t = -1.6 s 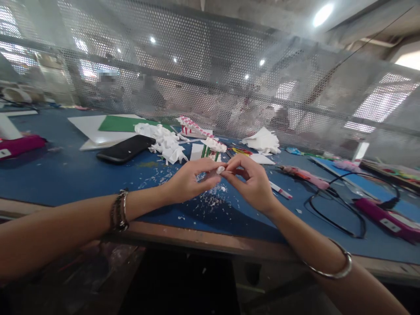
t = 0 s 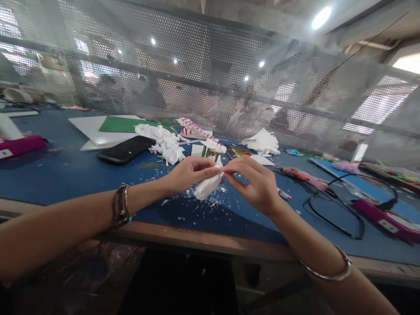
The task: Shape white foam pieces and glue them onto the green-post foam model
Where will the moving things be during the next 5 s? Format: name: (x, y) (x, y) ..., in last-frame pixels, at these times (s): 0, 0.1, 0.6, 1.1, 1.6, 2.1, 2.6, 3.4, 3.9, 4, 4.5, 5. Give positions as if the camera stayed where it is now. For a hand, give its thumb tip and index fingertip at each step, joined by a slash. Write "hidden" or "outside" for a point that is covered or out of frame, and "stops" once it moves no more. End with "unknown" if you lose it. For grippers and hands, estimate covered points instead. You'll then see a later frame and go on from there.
rolled white foam piece: (209, 183) (210, 183) (212, 182) (213, 180) (215, 176) (216, 180) (223, 170) (218, 170) (221, 174) (220, 177) (218, 175) (211, 162)
pink hot glue gun: (303, 177) (303, 177) (303, 177) (303, 177) (303, 177) (303, 177) (303, 177) (303, 177) (303, 177) (303, 177) (308, 158) (267, 140)
left hand: (220, 171)/(219, 179) (220, 172)/(219, 179) (218, 171)/(222, 174) (219, 170)/(224, 171) (215, 170)/(224, 162) (219, 176)/(216, 177) (219, 173)/(225, 170) (219, 172)/(221, 168) (217, 178)/(220, 177) (216, 180)/(220, 178) (215, 179)/(217, 176) (209, 164)/(206, 164)
right hand: (227, 175)/(219, 176) (228, 176)/(218, 176) (226, 171)/(226, 174) (225, 171)/(229, 173) (223, 174)/(229, 173) (222, 182)/(221, 173) (223, 173)/(223, 167) (225, 173)/(224, 172) (273, 154)/(275, 157) (288, 159)/(298, 166) (300, 161)/(308, 170) (263, 155)/(270, 146)

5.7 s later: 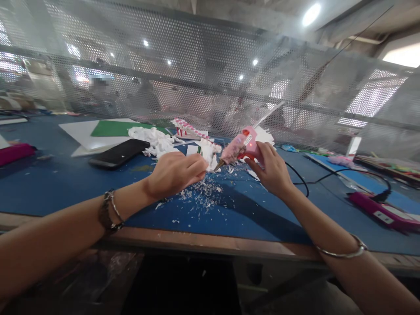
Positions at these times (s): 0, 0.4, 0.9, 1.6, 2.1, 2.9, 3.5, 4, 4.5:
rolled white foam piece: (207, 168) (207, 168) (206, 168) (209, 165) (212, 168) (212, 168) (216, 176) (219, 182) (219, 182)
pink hot glue gun: (241, 146) (240, 146) (241, 147) (290, 150) (298, 174) stops
left hand: (205, 169)/(200, 170) (205, 169)/(200, 170) (203, 168)/(200, 169) (205, 168)/(200, 166) (207, 168)/(199, 167) (211, 171)/(207, 171) (214, 175)/(212, 175) (213, 179)/(212, 178) (215, 179)/(211, 177)
right hand: (245, 158)/(249, 147) (246, 157)/(248, 146) (246, 158)/(248, 147) (282, 156)/(287, 160) (289, 155)/(292, 161) (213, 176)/(214, 166) (214, 175)/(215, 172) (218, 177)/(217, 174) (221, 174)/(224, 176)

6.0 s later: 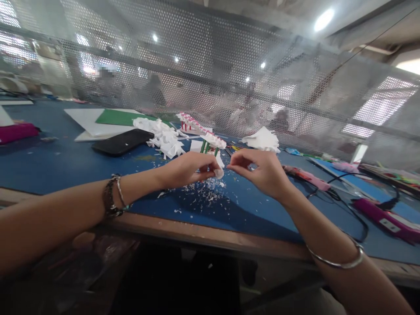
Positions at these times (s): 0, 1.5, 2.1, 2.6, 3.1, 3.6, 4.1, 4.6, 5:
left hand: (214, 174)/(217, 174) (218, 170)/(213, 168) (216, 170)/(214, 169) (216, 168)/(215, 166) (215, 169)/(216, 167) stops
right hand: (229, 167)/(234, 170) (222, 167)/(219, 168) (221, 168)/(216, 166) (220, 168)/(217, 164) (218, 170)/(216, 167) (220, 168)/(217, 171) (225, 163)/(221, 163) (227, 156)/(234, 162) (225, 159)/(234, 167)

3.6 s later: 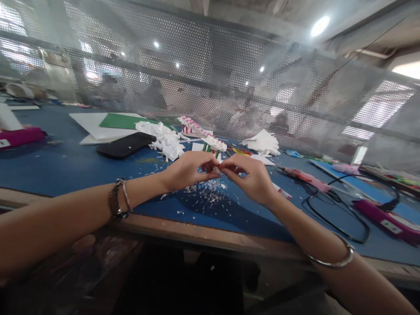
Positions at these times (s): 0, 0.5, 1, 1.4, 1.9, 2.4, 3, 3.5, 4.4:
rolled white foam piece: (219, 168) (220, 167) (220, 168) (222, 169) (222, 170) (223, 170) (222, 176) stops
right hand: (222, 169)/(219, 172) (226, 165)/(223, 165) (229, 158)/(235, 164) (227, 161)/(235, 169) (226, 164)/(233, 168) (230, 163)/(231, 168) (220, 179)/(225, 181) stops

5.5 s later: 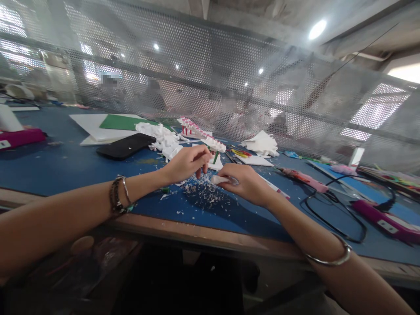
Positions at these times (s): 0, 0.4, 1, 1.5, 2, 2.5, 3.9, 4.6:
left hand: (213, 158)/(207, 169) (215, 168)/(220, 155) (221, 183)/(225, 181) (222, 185)/(220, 187) (209, 151)/(209, 158) (211, 159)/(207, 167) (223, 186)/(223, 190) (218, 187)/(215, 193)
right hand: (216, 183)/(220, 184) (217, 181)/(216, 182) (213, 182)/(220, 183) (212, 184)/(219, 186) (215, 179)/(213, 168) (217, 177)/(214, 170) (215, 177)/(225, 186) (207, 192)/(219, 182)

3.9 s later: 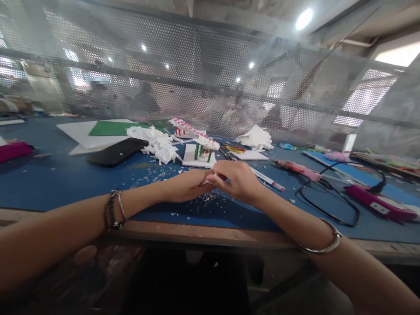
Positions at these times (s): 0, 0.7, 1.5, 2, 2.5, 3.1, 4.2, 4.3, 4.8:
rolled white foam piece: (212, 179) (210, 180) (212, 176) (210, 175) (211, 172) (212, 165) (201, 153) stops
white craft knife with pink end: (267, 179) (267, 179) (267, 179) (267, 179) (267, 179) hidden (240, 152) (231, 152) (217, 161)
left hand: (216, 183)/(217, 188) (212, 185)/(210, 191) (212, 180)/(217, 180) (212, 181)/(214, 186) (214, 177)/(209, 184) (213, 165)/(204, 176) (204, 157)/(208, 160) (203, 156)/(207, 159) (202, 156)/(204, 163)
right hand: (207, 176)/(219, 183) (200, 191)/(212, 180) (207, 174)/(216, 183) (208, 173)/(215, 180) (211, 170)/(220, 178) (230, 150)/(235, 160) (241, 161)/(242, 163) (232, 159)/(234, 163) (219, 165)/(223, 172)

